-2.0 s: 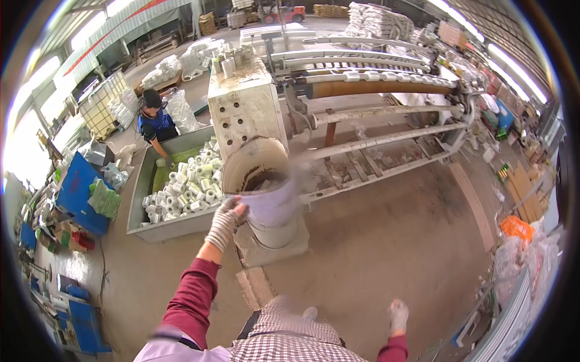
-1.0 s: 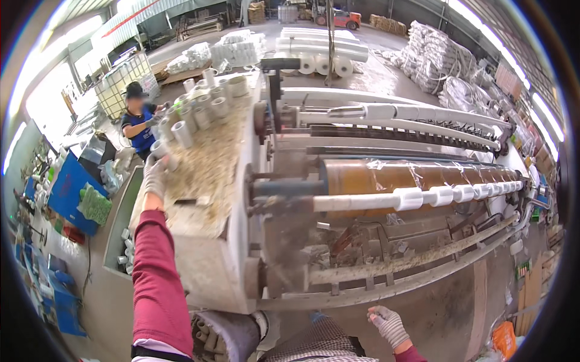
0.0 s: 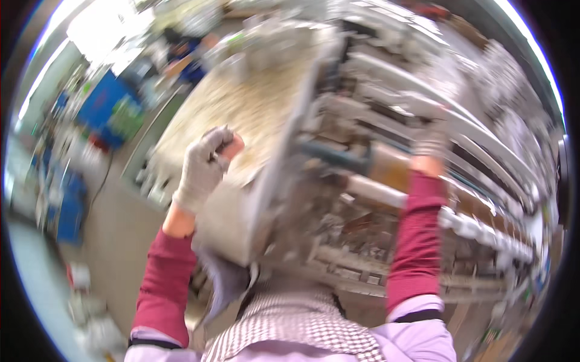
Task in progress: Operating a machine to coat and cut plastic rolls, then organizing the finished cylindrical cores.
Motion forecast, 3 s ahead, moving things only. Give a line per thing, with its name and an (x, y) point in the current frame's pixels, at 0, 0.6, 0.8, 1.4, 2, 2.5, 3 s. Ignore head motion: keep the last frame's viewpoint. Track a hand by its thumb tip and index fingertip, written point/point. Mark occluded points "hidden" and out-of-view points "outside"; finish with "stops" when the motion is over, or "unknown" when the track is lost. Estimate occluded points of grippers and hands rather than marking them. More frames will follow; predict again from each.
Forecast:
long shaft of empty white cores: (444, 119) (459, 120) (458, 124) (459, 98) (436, 151) stops
left hand: (238, 145)/(234, 142) (180, 226)/(177, 223) (163, 214)/(161, 218) (160, 220)/(161, 221) (161, 195)/(162, 201) (185, 181)/(185, 193) (396, 170)/(403, 165)
right hand: (420, 107)/(424, 104) (455, 114)/(448, 113) (436, 93)/(428, 92) (417, 51)/(410, 52) (426, 100)/(414, 96) (367, 295)/(360, 287) (435, 356)/(432, 351)

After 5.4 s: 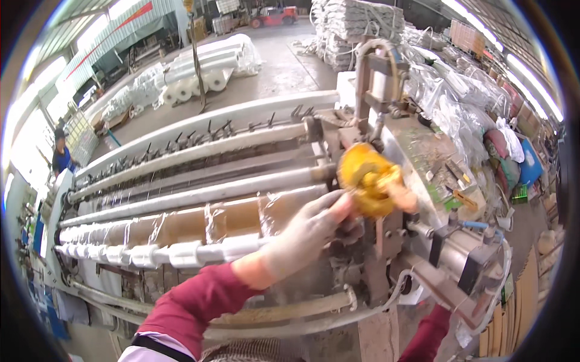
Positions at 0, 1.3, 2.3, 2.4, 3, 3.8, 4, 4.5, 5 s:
yellow glue cup: (368, 179) (188, 314) (183, 309) (183, 308) (200, 261) (215, 172) (166, 167) (88, 213) (66, 236)
wooden-handled glue brush: (395, 190) (177, 326) (166, 318) (166, 316) (193, 272) (293, 167) (281, 173) (184, 191) (130, 194)
left hand: (352, 195)/(358, 207) (199, 331)/(206, 325) (193, 328)/(202, 325) (193, 327)/(202, 325) (216, 288)/(219, 287) (219, 203)/(226, 203) (167, 206)/(178, 213) (99, 243)/(105, 253) (77, 260)/(84, 269)
right hand: (449, 268)/(451, 265) (198, 337)/(198, 331) (181, 333)/(180, 328) (183, 330)/(182, 325) (225, 287)/(222, 278) (307, 159)/(304, 163) (295, 171)/(297, 173) (194, 188)/(199, 187) (138, 191)/(143, 191)

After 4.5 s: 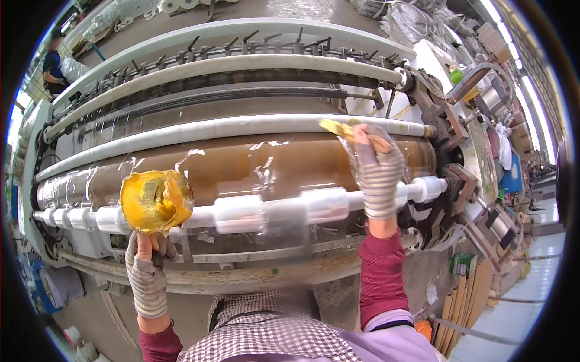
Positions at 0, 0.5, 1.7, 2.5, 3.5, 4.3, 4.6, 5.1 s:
yellow glue cup: (156, 201) (84, 237) (44, 234) (21, 218) hidden hidden hidden hidden
wooden-handled glue brush: (352, 134) (178, 132) (43, 170) (26, 181) hidden hidden hidden hidden
clear plastic film strip: hidden hidden (46, 194) (46, 194) (46, 194) (52, 188) (56, 146) (61, 153)
left hand: (138, 231)/(152, 245) (81, 258)/(95, 268) (46, 248)/(53, 257) (23, 227)/(28, 234) (20, 201)/(16, 195) (58, 189)/(57, 183) (57, 142)/(58, 140) (62, 152)/(65, 155)
right hand: (360, 132)/(359, 130) (225, 116)/(231, 118) (73, 150)/(77, 149) (44, 168)/(47, 166) (25, 213)/(28, 211) (67, 256)/(72, 256) (47, 211)/(49, 206) (60, 151)/(70, 149)

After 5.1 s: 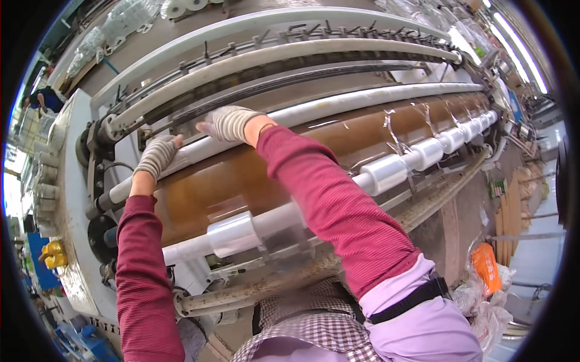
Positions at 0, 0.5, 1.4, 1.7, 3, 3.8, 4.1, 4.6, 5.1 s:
clear plastic film strip: hidden hidden (402, 144) (377, 78) hidden hidden hidden hidden hidden
clear plastic film strip: hidden hidden hidden hidden hidden (492, 104) (484, 101) (459, 82) hidden
left hand: (181, 136)/(177, 145) (332, 127)/(332, 122) (386, 135)/(388, 128) (371, 68)/(368, 68) (433, 83)/(434, 83) (440, 51)/(439, 47) (475, 116)/(477, 114) (437, 84)/(430, 78) (482, 73)/(480, 71)
right hand: (196, 125)/(210, 124) (376, 139)/(373, 144) (422, 129)/(415, 131) (392, 155)/(387, 151) (449, 78)/(445, 82) (494, 89)/(488, 85) (500, 124)/(495, 126) (452, 81)/(447, 82) (496, 105)/(493, 99)

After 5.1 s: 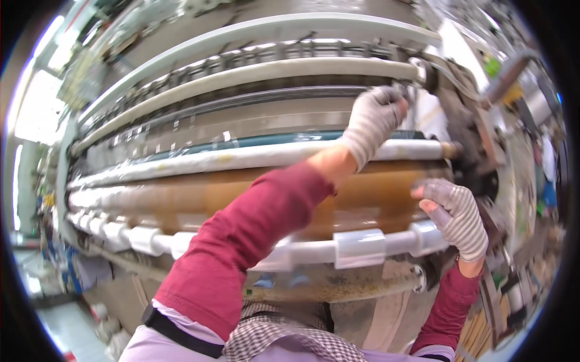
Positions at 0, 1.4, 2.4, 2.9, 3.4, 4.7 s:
shaft of wound film rolls: (258, 253) (258, 253) (258, 253) (258, 253) (258, 253) (60, 262)
flat black blade with taped end: hidden hidden (62, 212) (60, 217) hidden (80, 244)
left hand: (408, 104)/(408, 100) (115, 309)/(116, 305) (68, 232)/(68, 232) (64, 242)/(58, 238) (77, 264)/(68, 258) (76, 255)/(77, 253)
right hand: (424, 209)/(420, 189) (156, 130)/(184, 123) (64, 213)/(64, 208) (62, 222)/(62, 215) (116, 319)/(120, 314) (83, 246)/(84, 242)

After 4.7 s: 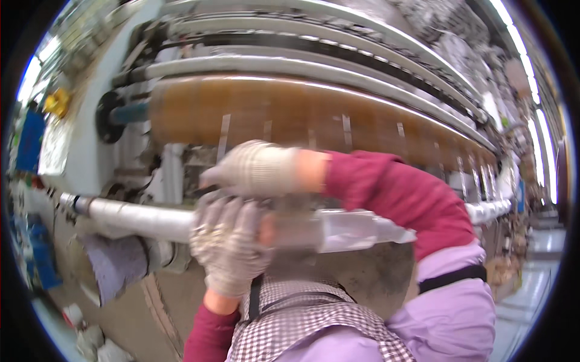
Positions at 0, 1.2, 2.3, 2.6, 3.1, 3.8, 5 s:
shaft of wound film rolls: (349, 230) (422, 224) (403, 241) (417, 241) (424, 192) (362, 194) (362, 194)
flat black blade with taped end: (207, 190) (450, 198) (493, 196) (499, 196) (507, 197) (351, 249) (110, 259)
left hand: (265, 214)/(254, 209) (437, 231)/(432, 217) (407, 222)/(397, 218) (430, 220)/(420, 217) (466, 208)/(467, 203) (258, 320)/(254, 316) (80, 216)/(76, 215)
right hand: (238, 192)/(223, 186) (460, 198)/(452, 196) (500, 203)/(495, 203) (505, 195)/(500, 193) (512, 189)/(514, 192) (398, 239)/(384, 230) (107, 259)/(112, 250)

